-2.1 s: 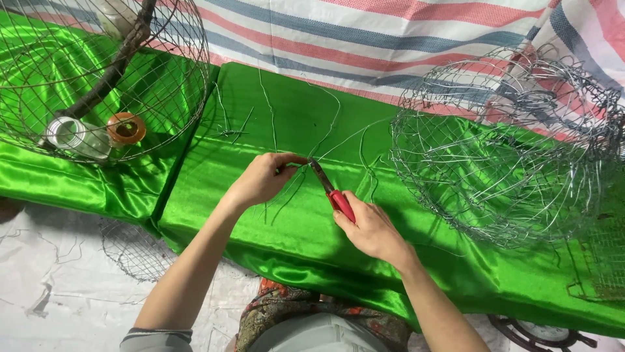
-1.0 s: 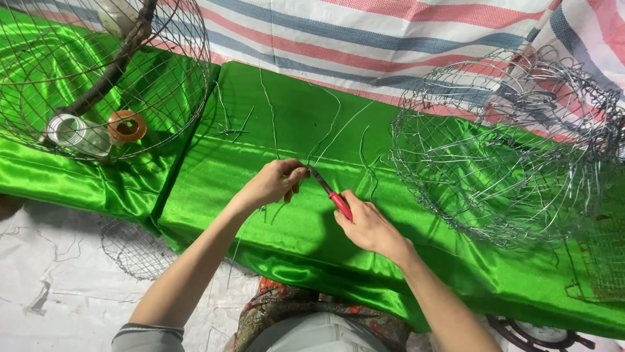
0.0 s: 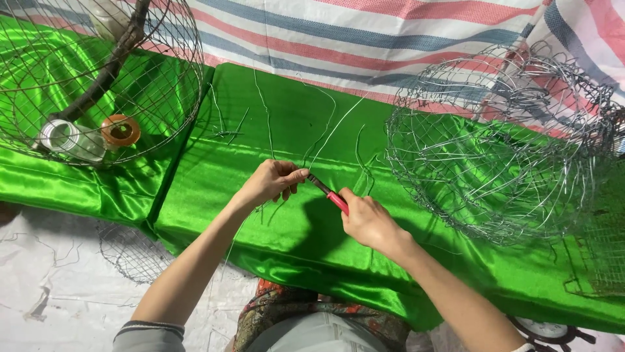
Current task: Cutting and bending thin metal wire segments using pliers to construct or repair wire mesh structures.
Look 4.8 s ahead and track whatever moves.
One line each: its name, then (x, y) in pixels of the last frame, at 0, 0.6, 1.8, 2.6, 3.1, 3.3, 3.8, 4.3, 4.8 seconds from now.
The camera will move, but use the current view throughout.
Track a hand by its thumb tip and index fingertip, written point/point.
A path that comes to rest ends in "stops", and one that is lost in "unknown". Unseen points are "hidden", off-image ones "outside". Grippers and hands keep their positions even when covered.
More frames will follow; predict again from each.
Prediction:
red-handled pliers: (333, 197) (329, 200) (326, 198) (338, 184) (333, 191) (333, 191) (340, 181) (329, 183) (311, 200)
long thin silver wire: (311, 167) (310, 165) (308, 161) (311, 159) (311, 159) (311, 159) (310, 159) (297, 148) (296, 144)
left hand: (308, 172)/(302, 182) (296, 177)/(303, 171) (296, 170)/(311, 169) (289, 174)/(304, 171) (291, 173)/(302, 173) (290, 173)/(301, 173) (287, 168)/(300, 170) (272, 167)/(287, 159) (281, 169)/(292, 153)
right hand: (347, 220)/(339, 207) (330, 213)/(330, 209) (331, 214)/(329, 215) (337, 197)/(335, 198) (334, 203)/(333, 205) (331, 203)/(333, 207) (341, 195)/(343, 190) (333, 197)/(331, 196) (313, 212)/(307, 213)

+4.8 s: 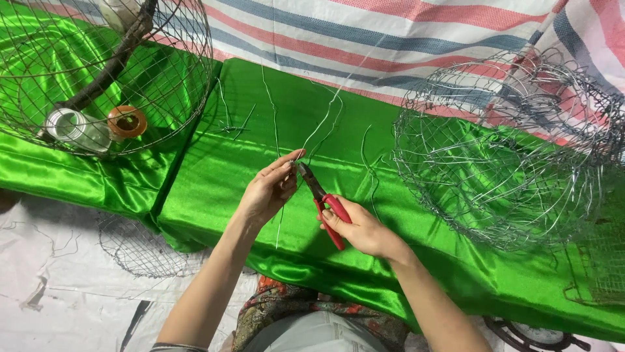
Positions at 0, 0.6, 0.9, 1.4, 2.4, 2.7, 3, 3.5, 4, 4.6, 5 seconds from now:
red-handled pliers: (323, 200) (332, 207) (352, 211) stops
long thin silver wire: (306, 143) (308, 141) (312, 141) (302, 154) (301, 141) (321, 145) (329, 145) (323, 147) (340, 154) (313, 150) (334, 149)
left hand: (289, 168)/(300, 152) (300, 171)/(304, 148) (310, 171)/(309, 145) (313, 169)/(314, 165) (312, 155)/(320, 149) (319, 161)/(331, 158) (310, 155)/(304, 136) (344, 181)/(345, 171) (360, 170)/(357, 161) (344, 180)/(332, 175) (338, 181)/(342, 183)
right hand: (321, 212)/(314, 213) (330, 225)/(340, 203) (327, 208)/(332, 188) (315, 210)/(307, 202) (332, 197)/(329, 178) (322, 199)/(318, 187) (336, 196)/(327, 190) (347, 199)/(338, 196) (370, 198)/(344, 183) (348, 189)/(336, 179) (351, 188)/(334, 190)

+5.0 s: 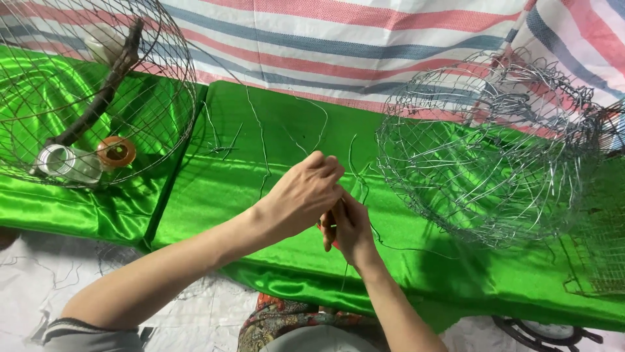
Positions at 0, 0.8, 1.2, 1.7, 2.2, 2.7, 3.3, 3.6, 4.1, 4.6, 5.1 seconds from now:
long thin silver wire: (314, 162) (292, 199) (306, 204) (308, 180) (314, 171) (322, 167) (315, 162) (310, 157) (319, 158) (307, 163) (282, 194)
left hand: (320, 193)/(324, 195) (303, 203)/(318, 198) (322, 206)/(337, 199) (320, 183)/(324, 176) (320, 173)/(323, 164) (328, 180)/(346, 165) (316, 169)/(331, 156) (313, 165)/(326, 152) (319, 163)/(329, 154) (307, 159)/(325, 154) (289, 184)/(311, 184)
right hand: (335, 199)/(318, 201) (334, 198)/(328, 177) (330, 207)/(340, 164) (338, 186)/(321, 191) (338, 199)/(324, 195) (350, 182)/(338, 187) (325, 191)/(313, 205) (322, 195)/(309, 193) (328, 198)/(318, 192) (322, 198)/(305, 210) (348, 218)/(333, 221)

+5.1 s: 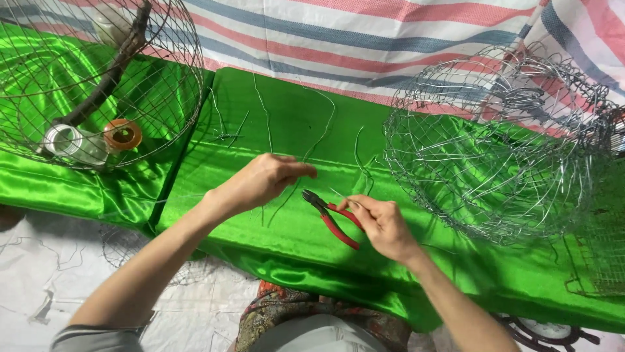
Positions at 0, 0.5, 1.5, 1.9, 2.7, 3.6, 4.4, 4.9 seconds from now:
long thin silver wire: (288, 182) (272, 193) (284, 182) (292, 150) (271, 153) (263, 139) (284, 144) (273, 136)
left hand: (296, 172)/(318, 173) (297, 188)/(310, 192) (305, 196)/(309, 185) (268, 141)/(273, 127) (236, 113)/(257, 140) (245, 74)/(255, 104) (275, 89)/(272, 103) (230, 72)/(242, 94)
right hand: (353, 208)/(339, 211) (370, 188)/(353, 181) (338, 201)/(327, 193) (335, 189)/(330, 185) (316, 197)/(319, 197) (299, 204)/(304, 201) (294, 197)/(303, 209) (305, 174)/(325, 199)

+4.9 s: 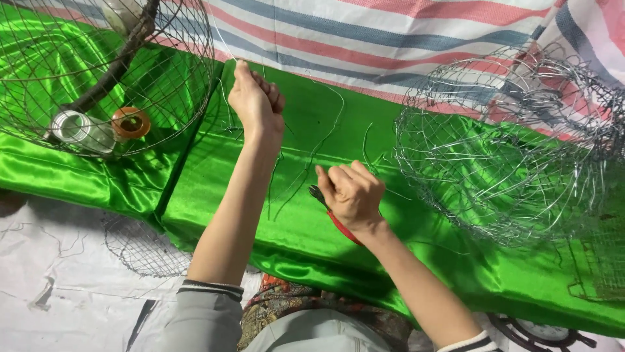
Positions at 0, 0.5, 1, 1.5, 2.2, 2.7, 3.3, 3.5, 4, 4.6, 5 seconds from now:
long thin silver wire: (285, 129) (308, 140) (312, 140) (312, 142) (304, 149) (320, 144) (323, 137) (326, 138) (343, 141) (362, 143) (366, 154)
left hand: (242, 63)/(254, 86) (293, 105)/(303, 105) (331, 150)/(337, 144) (326, 156)/(324, 154) (360, 170)/(356, 169) (374, 168)/(373, 164) (362, 160)/(359, 154) (363, 164)/(359, 156) (365, 164)/(365, 157) (362, 152)/(359, 135) (361, 154)/(365, 144)
right hand: (316, 169)/(335, 195) (329, 174)/(349, 191) (358, 180)/(341, 182) (356, 177)/(342, 174) (368, 179)/(359, 170) (384, 174)/(379, 173) (380, 175)/(368, 159) (378, 178)/(368, 164) (377, 176)/(370, 162) (368, 166)/(359, 135) (364, 178)/(364, 155)

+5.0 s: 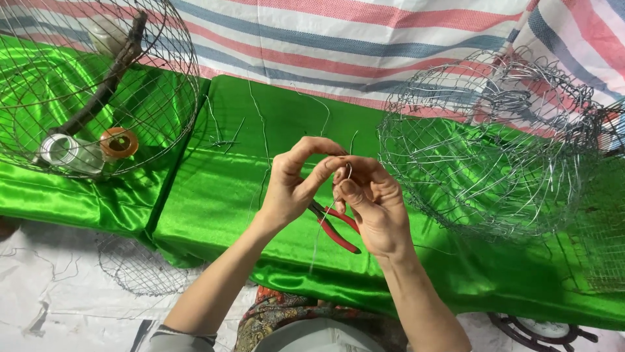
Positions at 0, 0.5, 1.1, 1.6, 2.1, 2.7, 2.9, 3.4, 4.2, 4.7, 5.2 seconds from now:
long thin silver wire: (344, 161) (343, 168) (344, 168) (351, 156) (336, 179) (341, 184) (341, 184) (335, 167) (333, 174) (328, 173) (301, 162)
left hand: (338, 161)/(342, 151) (341, 167)/(351, 168) (332, 171)/(342, 170) (344, 161)/(351, 151) (322, 147)/(328, 184) (338, 199)/(339, 200) (336, 188)/(339, 189) (327, 178)/(328, 180) (343, 173)/(341, 196) (330, 178)/(327, 199) (309, 153)/(305, 178)
right hand: (343, 184)/(342, 162) (333, 184)/(339, 173) (352, 174)/(352, 164) (375, 178)/(360, 147) (364, 171)/(354, 171) (358, 179)/(350, 180) (358, 177)/(351, 177) (360, 163)/(341, 151) (353, 164)/(329, 158) (350, 166)/(332, 160) (331, 238)/(343, 217)

